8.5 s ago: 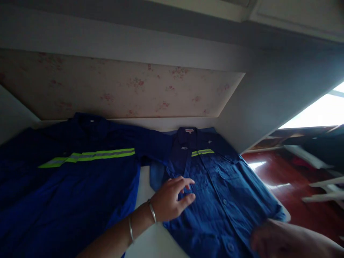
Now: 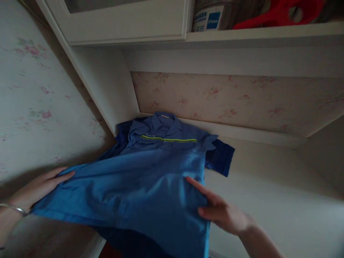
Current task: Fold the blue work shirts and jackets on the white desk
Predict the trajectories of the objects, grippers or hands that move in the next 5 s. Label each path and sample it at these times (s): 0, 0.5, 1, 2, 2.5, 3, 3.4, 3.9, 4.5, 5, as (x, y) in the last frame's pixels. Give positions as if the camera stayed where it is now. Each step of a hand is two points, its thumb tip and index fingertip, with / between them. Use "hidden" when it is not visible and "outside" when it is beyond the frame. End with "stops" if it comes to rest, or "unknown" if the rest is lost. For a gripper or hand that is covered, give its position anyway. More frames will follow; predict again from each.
light blue work shirt: (150, 183) (154, 165) (154, 165) (154, 165) (155, 167) (193, 182) (195, 185) (222, 201) (218, 206) (211, 190)
left hand: (73, 173)/(71, 175) (173, 172)/(175, 175) (180, 179)/(182, 182) (182, 183)/(184, 185) unknown
right hand: (201, 213)/(189, 181) (215, 186)/(211, 186) (215, 183)/(209, 184) (217, 178)/(213, 181) (207, 146)/(207, 149) (252, 124)/(248, 127) (251, 143)/(248, 147) (273, 157)/(282, 151) (254, 225)/(247, 209) (222, 140)/(223, 140)

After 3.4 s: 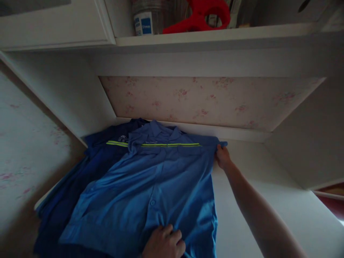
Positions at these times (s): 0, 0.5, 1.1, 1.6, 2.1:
light blue work shirt: (159, 190) (183, 204) (184, 208) (181, 192) (182, 189)
left hand: (181, 252)/(178, 251) (205, 237)/(210, 225) (153, 208)/(155, 195) (144, 158)/(147, 153) (122, 155)/(122, 156)
right hand: (218, 141)/(217, 145) (236, 153)/(245, 148) (214, 224)/(211, 208) (194, 140)/(196, 140) (190, 133)/(194, 130)

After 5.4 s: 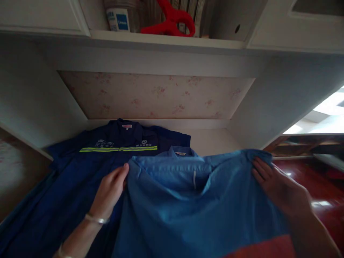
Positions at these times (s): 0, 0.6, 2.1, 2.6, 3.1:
navy work shirt with white logos: (89, 186) (89, 186) (110, 199) (130, 190) (162, 189)
light blue work shirt: (202, 204) (191, 176) (211, 145) stops
left hand: (128, 168)/(130, 175) (169, 157)/(168, 150) (135, 191)/(140, 196) (162, 197)/(163, 203) (127, 207)/(130, 203)
right hand: (259, 159)/(251, 150) (202, 156)/(203, 151) (162, 159)/(160, 163) unknown

